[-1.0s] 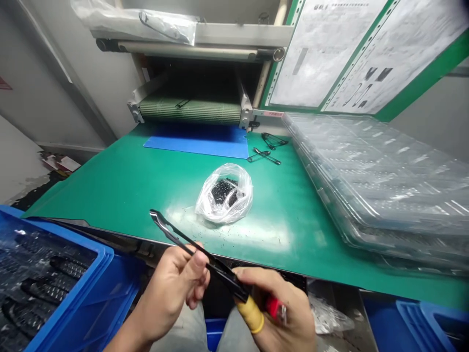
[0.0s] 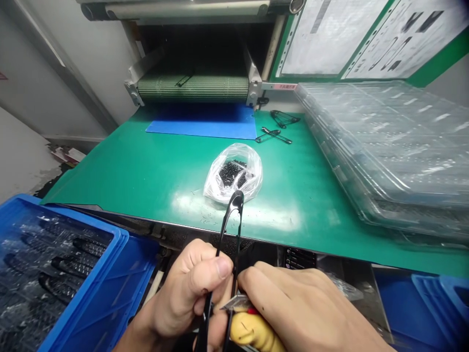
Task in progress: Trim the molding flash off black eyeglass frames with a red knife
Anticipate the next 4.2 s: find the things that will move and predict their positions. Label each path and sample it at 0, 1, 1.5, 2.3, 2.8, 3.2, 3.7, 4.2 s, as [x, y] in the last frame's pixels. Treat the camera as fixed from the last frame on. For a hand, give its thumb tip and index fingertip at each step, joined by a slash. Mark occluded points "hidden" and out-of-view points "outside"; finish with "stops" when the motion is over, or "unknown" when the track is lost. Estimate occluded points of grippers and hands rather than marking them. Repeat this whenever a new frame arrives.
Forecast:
red utility knife: [248, 307] hidden hidden [285, 266] [289, 289] [290, 291] [299, 301] [302, 296]
black plastic frame: [225, 272] [180, 294] [184, 293] [233, 237] [246, 237] [250, 239] [257, 241] [260, 241]
left hand: [233, 257]/[192, 319] [230, 323]/[229, 309] [220, 317]/[238, 287] [223, 208]/[221, 248] [239, 202]/[242, 241] [240, 203]/[245, 240] [247, 206]/[255, 245] [249, 203]/[256, 245]

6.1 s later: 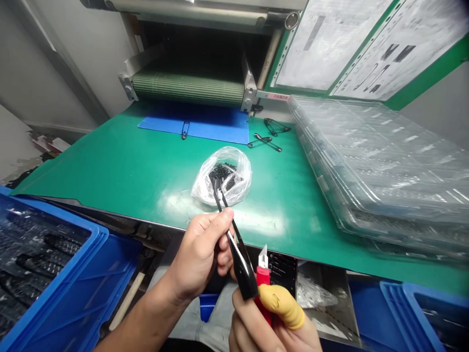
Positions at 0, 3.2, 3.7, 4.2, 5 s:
red utility knife: [263, 279] [253, 270] [259, 268] [258, 265] [257, 262]
black plastic frame: [185, 129] [215, 256] [229, 257] [235, 261] [241, 256]
left hand: [237, 209]/[226, 244] [219, 195]/[222, 195] [242, 196]/[244, 199] [248, 194]/[245, 194] [241, 183]/[242, 198]
right hand: [263, 279]/[269, 334] [223, 264]/[205, 271] [240, 252]/[225, 274] unknown

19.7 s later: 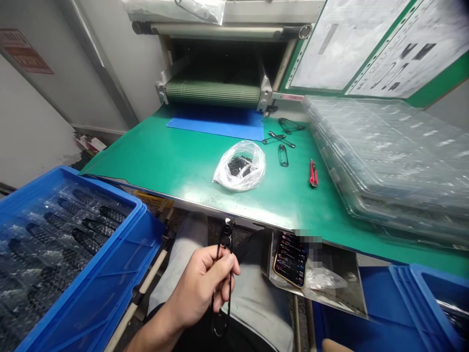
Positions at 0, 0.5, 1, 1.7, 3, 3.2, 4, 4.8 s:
black plastic frame: [224, 279] [238, 242] [250, 213] [253, 199] [293, 189] [309, 189] [322, 195] [316, 196]
left hand: [236, 254]/[238, 275] [250, 214]/[256, 228] [261, 193]/[268, 204] [252, 173]/[264, 194] [284, 178]/[287, 193] [314, 193]/[295, 211] [333, 206]/[317, 225] [315, 203]/[296, 229]

